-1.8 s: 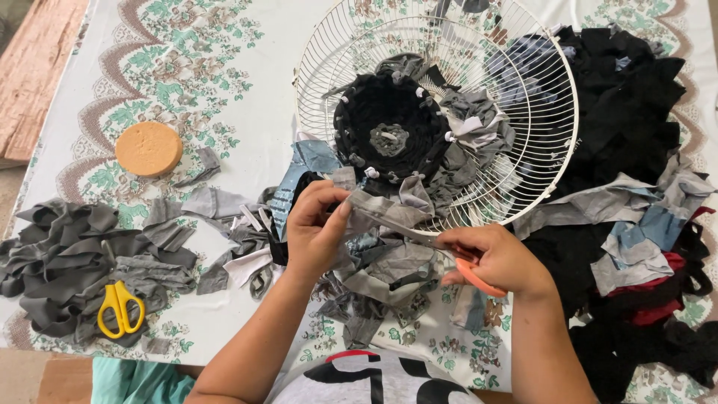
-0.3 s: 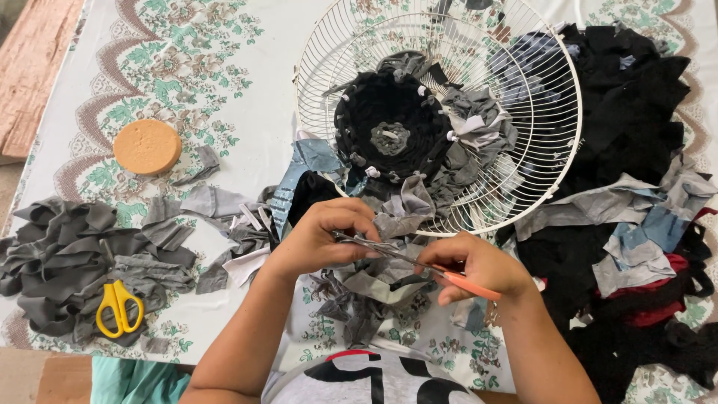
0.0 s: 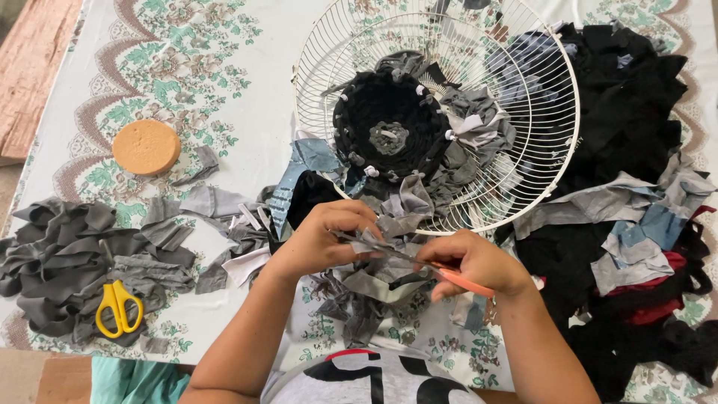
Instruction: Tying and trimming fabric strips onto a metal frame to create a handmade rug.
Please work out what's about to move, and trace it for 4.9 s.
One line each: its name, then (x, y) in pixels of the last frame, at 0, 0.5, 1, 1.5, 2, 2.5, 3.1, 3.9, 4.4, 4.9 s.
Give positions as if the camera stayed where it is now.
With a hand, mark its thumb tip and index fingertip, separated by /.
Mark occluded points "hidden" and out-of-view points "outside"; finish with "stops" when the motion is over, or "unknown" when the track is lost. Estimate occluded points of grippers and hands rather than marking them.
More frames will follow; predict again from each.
orange-handled scissors: (432, 267) (441, 163) (427, 168) stops
light gray fabric strip: (376, 252) (392, 270) (370, 273) (389, 254) (403, 223) (404, 240) (402, 221) (409, 229) stops
left hand: (381, 250)/(378, 241) (395, 258)/(395, 249) (362, 226)/(368, 216) (388, 248)/(393, 237) (393, 223)/(393, 216) (402, 229)/(400, 224) (395, 214)/(397, 213) (405, 226)/(406, 219) (408, 229)/(406, 213) (404, 232)/(408, 221)
right hand: (432, 303)/(419, 271) (441, 207)/(456, 159) (368, 320)/(373, 307) (405, 263)/(398, 248) (419, 237)/(418, 200) (430, 232)/(434, 230) (428, 218)/(430, 199) (413, 234)/(425, 225) (429, 237)/(412, 226) (417, 224)/(418, 217)

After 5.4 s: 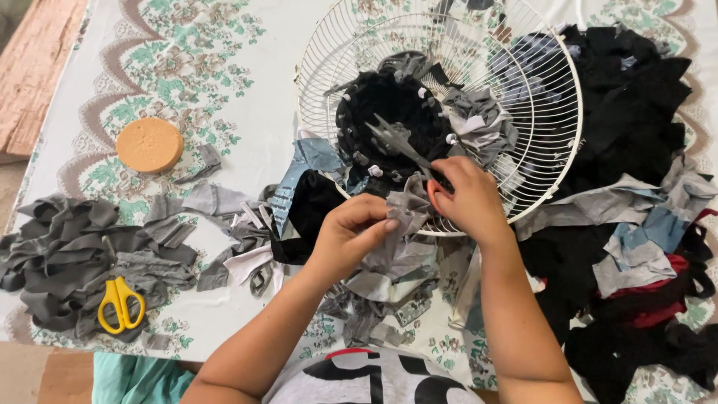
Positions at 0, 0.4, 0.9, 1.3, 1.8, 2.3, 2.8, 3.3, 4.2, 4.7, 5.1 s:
orange-handled scissors: (417, 159) (431, 177) (445, 226) (444, 227) (440, 226) (443, 162) (438, 166) stops
light gray fabric strip: (395, 233) (394, 234) (386, 244) (387, 246) (387, 246) (399, 237) (399, 243) (399, 240) (400, 243) (397, 238) (396, 236)
left hand: (397, 226)/(399, 217) (387, 226)/(390, 216) (379, 220)/(379, 219) (379, 224)/(381, 219) (378, 223)/(374, 223) (386, 232)/(388, 226) (392, 238)/(397, 231) (391, 230)/(394, 227) (398, 237)/(394, 229) (390, 231)/(389, 227) (385, 228)/(381, 225)
right hand: (435, 196)/(433, 166) (461, 208)/(454, 168) (459, 257)/(446, 210) (460, 257)/(449, 210) (460, 252)/(446, 212) (455, 197)/(459, 170) (404, 253)/(408, 227) (402, 240)/(405, 230) (403, 234)/(405, 230) (428, 190)/(430, 174) (444, 198)/(447, 163)

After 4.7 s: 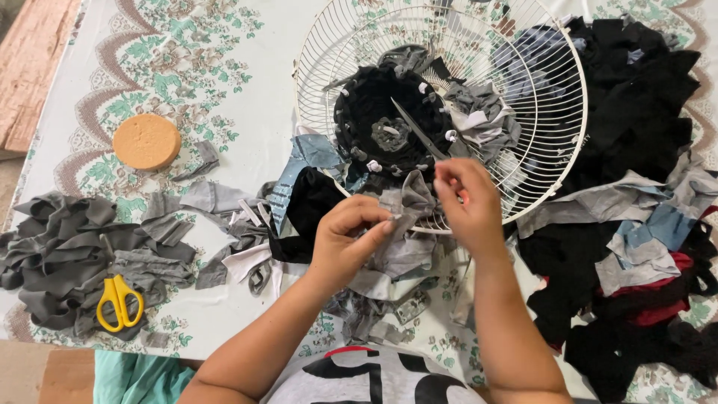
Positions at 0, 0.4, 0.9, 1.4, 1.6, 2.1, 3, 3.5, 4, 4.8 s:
orange-handled scissors: (435, 154) (439, 158) (449, 209) (458, 227) (457, 229) (451, 230) (448, 157) stops
left hand: (395, 226)/(393, 222) (389, 223)/(385, 220) (383, 218)/(380, 218) (381, 222)/(379, 220) (380, 223)/(378, 222) (381, 223)/(375, 225) (398, 227)/(398, 219) (407, 234)/(403, 228) (401, 230)/(399, 227) (391, 223)/(400, 227)
right hand: (434, 184)/(436, 168) (450, 193)/(454, 157) (462, 261)/(455, 200) (475, 268)/(467, 218) (473, 271)/(464, 218) (466, 265)/(461, 223) (402, 239)/(407, 220) (416, 226)/(420, 215) (409, 229)/(410, 220) (411, 226)/(401, 224)

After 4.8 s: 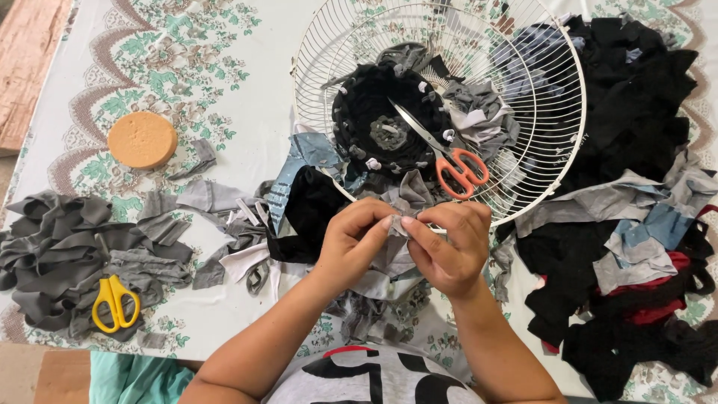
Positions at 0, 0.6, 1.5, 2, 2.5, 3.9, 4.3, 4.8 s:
orange-handled scissors: (447, 155) (447, 155) (447, 155) (447, 155) (447, 155) (430, 248) stops
light gray fabric strip: (397, 236) (400, 237) (404, 228) (415, 219) (408, 220) (364, 191) stops
left hand: (390, 220)/(399, 224) (397, 226)/(401, 220) (346, 201)/(354, 186) (425, 237)/(421, 234) (409, 226)/(405, 223) (345, 176)/(344, 168) (353, 181)/(345, 168) (359, 184)/(347, 173)
right hand: (411, 224)/(400, 222) (408, 224)/(405, 215) (461, 202)/(461, 202) (428, 219)/(431, 224) (423, 223)/(425, 225) (433, 283)/(428, 238) (429, 284)/(426, 240) (423, 283)/(422, 237)

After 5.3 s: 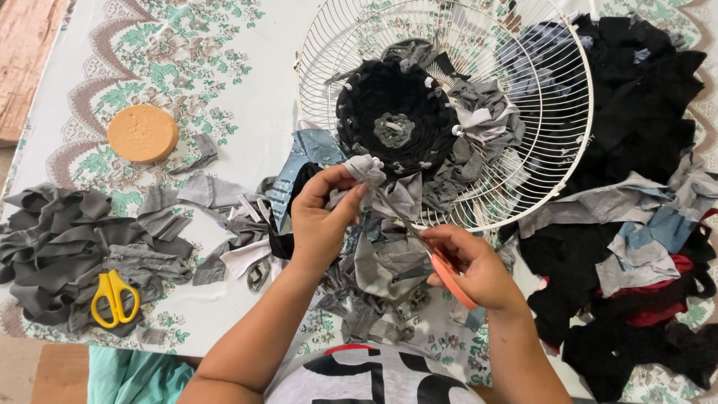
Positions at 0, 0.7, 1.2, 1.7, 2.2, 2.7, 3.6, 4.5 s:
orange-handled scissors: (427, 246) (428, 245) (454, 172) (437, 166) stops
light gray fabric strip: (368, 189) (369, 188) (380, 212) (391, 209) (404, 209) (422, 226) (420, 210) (413, 226)
left hand: (362, 186)/(350, 172) (363, 185)/(353, 173) (370, 190)/(362, 176) (397, 219)/(376, 187) (402, 226)/(398, 206) (417, 226)/(423, 222) (356, 203)/(400, 180) (418, 248)/(407, 191)
right hand: (425, 285)/(424, 238) (421, 281)/(422, 237) (465, 210)/(470, 168) (396, 221)/(408, 209) (432, 214)/(432, 211) (453, 225)/(430, 210) (469, 209)/(463, 206) (429, 234)/(431, 228)

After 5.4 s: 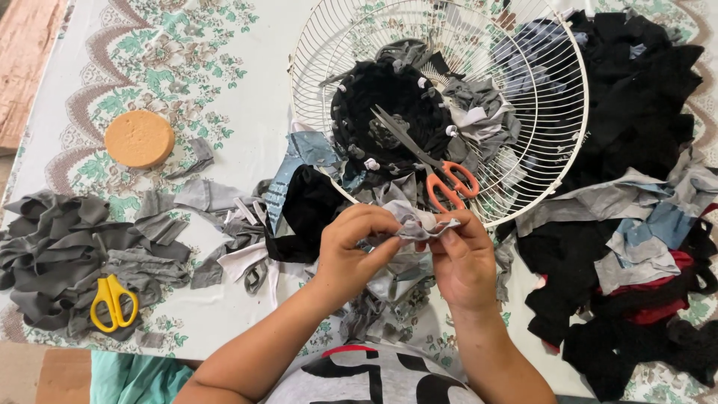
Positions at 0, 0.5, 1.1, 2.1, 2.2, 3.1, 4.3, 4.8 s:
light gray fabric strip: (415, 224) (410, 216) (408, 214) (420, 239) (420, 238) (421, 233) (404, 244) (415, 241)
left hand: (403, 236)/(400, 229) (404, 231)/(406, 230) (422, 254)/(416, 246) (418, 243)/(414, 242) (415, 243)/(411, 243) (420, 241)/(412, 226) (398, 234)/(403, 232) (394, 243)/(403, 248)
right hand: (448, 231)/(442, 228) (447, 220)/(442, 215) (437, 210)/(439, 203) (427, 241)/(429, 238) (428, 242)/(429, 238) (425, 241)/(431, 229) (399, 256)/(407, 252) (434, 228)/(427, 229)

